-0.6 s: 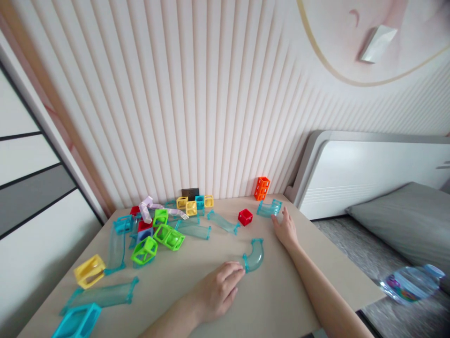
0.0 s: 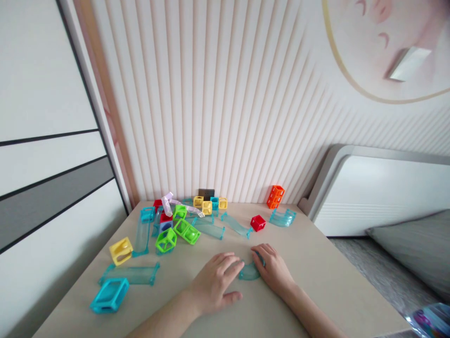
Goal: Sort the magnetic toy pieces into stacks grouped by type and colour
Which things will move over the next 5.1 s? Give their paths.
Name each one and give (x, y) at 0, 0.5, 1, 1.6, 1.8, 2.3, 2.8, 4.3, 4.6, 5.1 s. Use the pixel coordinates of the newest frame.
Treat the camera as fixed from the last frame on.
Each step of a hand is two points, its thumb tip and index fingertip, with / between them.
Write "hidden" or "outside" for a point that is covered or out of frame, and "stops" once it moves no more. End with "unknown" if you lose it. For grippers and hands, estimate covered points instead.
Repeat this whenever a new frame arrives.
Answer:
curved clear blue track piece: (250, 271) (228, 262) (226, 259) (224, 249) hidden hidden hidden (228, 233) stops
straight clear blue track piece: (210, 230) (210, 230) (214, 223) (219, 227) (213, 239) (207, 239) (209, 239) (223, 256) stops
straight clear blue track piece: (131, 274) (131, 274) (131, 274) (131, 274) (131, 274) (131, 274) (131, 274) (131, 274) (137, 275) (162, 265)
blue magnetic cube: (110, 295) (110, 295) (110, 295) (110, 295) (110, 295) (110, 295) (110, 295) (115, 293) (119, 292) (135, 285)
left hand: (242, 299)/(245, 265) (217, 273)/(224, 262) (218, 266)/(221, 255) (214, 250)/(217, 233) (216, 248)/(215, 228) (212, 239)/(208, 229) (215, 240)/(208, 233) (126, 288)/(126, 262) (124, 288)/(130, 268) (138, 287)/(149, 256)
right hand: (253, 253)/(249, 252) (219, 230)/(218, 227) (225, 231)/(220, 222) (230, 234)/(229, 226) (224, 246)/(221, 234) (225, 251)/(219, 228) (223, 243)/(220, 232) (194, 278)/(186, 266) (136, 292)/(134, 276) (181, 275)/(166, 263)

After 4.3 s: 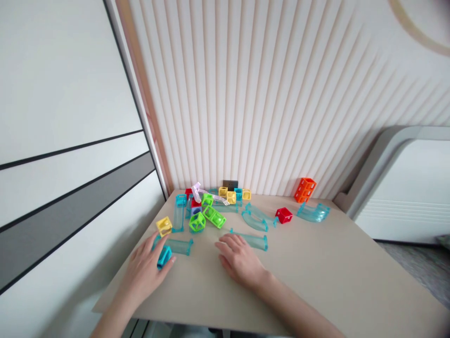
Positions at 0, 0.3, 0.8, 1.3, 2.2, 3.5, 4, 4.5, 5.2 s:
straight clear blue track piece: (178, 246) (177, 246) (196, 241) (230, 222) (252, 232) (249, 237) stops
blue magnetic cube: (163, 256) (165, 257) (176, 254) (183, 249) (184, 245) stops
left hand: (170, 254)/(169, 235) (169, 254)/(172, 241) (179, 256)/(185, 233) (186, 252)/(190, 235) (237, 239)/(235, 219) (233, 242)/(234, 225) stops
right hand: (223, 256)/(215, 245) (177, 258)/(176, 246) (211, 251)/(199, 240) (250, 232)/(236, 222) (266, 238)/(259, 227) (265, 249)/(259, 228) stops

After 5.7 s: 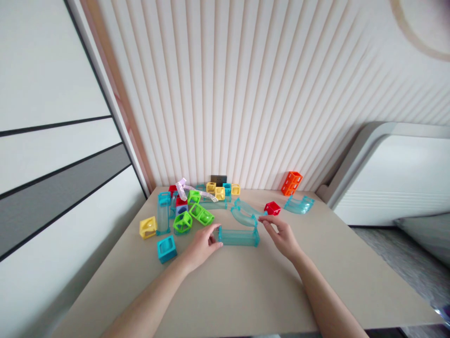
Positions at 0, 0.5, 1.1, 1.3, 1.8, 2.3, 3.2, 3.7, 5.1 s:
straight clear blue track piece: (214, 205) (214, 205) (215, 206) (215, 208) (217, 198) (220, 200) (237, 234) (240, 233) (241, 233)
right hand: (265, 221)/(259, 220) (222, 211)/(218, 205) (222, 215)/(221, 206) (220, 215)/(222, 208) (227, 202)/(224, 198) (234, 187)/(230, 193) (250, 235)/(245, 227) (254, 233)/(249, 224) (256, 248)/(253, 230)

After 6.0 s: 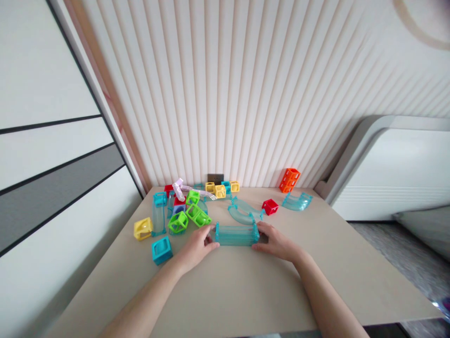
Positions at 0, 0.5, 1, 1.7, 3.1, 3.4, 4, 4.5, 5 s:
right hand: (253, 246)/(254, 238) (253, 246)/(252, 234) (253, 242)/(254, 237) (253, 245)/(252, 235) (253, 247)/(253, 237) (252, 247)/(253, 237) (256, 245)/(253, 236) (256, 225)/(248, 215) (256, 225)/(247, 219)

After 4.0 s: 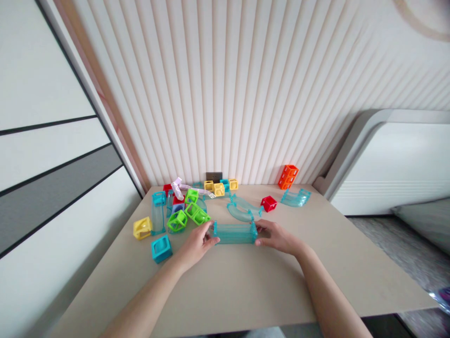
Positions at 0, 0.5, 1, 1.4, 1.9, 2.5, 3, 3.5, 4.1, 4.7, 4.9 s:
curved clear blue track piece: (238, 212) (238, 212) (239, 216) (250, 208) (259, 202) (271, 214) (280, 234) (271, 237) stops
right hand: (255, 242)/(252, 233) (255, 222)/(247, 213) (254, 222)/(246, 216) (258, 213)/(256, 205) (274, 204)/(272, 194) (283, 212)/(278, 202) (291, 225)/(284, 218) (283, 229)/(274, 223) (270, 230)/(266, 224) (260, 241)/(257, 227) (261, 240)/(257, 227)

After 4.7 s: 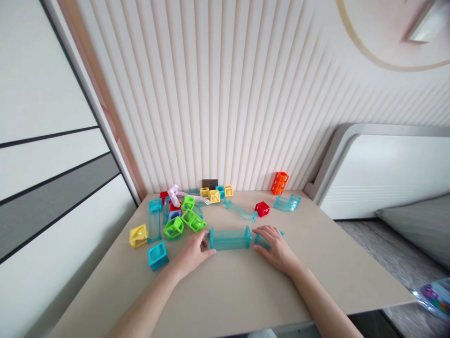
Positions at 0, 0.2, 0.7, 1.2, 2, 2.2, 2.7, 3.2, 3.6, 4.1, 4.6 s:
left hand: (213, 250)/(211, 232) (213, 250)/(211, 233) (213, 251)/(213, 235) (193, 246)/(195, 235) (164, 210)/(153, 203) (163, 212)/(153, 203) (161, 212)/(151, 207) (163, 211)/(158, 208) (162, 209)/(158, 208) (159, 207)/(160, 212) (160, 207)/(160, 212)
right hand: (254, 245)/(251, 232) (254, 244)/(251, 231) (252, 247)/(249, 233) (256, 243)/(252, 231) (258, 239)/(255, 232) (258, 237)/(253, 233) (258, 236)/(254, 232) (259, 237)/(253, 235) (259, 236)/(253, 236) (259, 235)/(254, 234) (197, 294)/(179, 279)

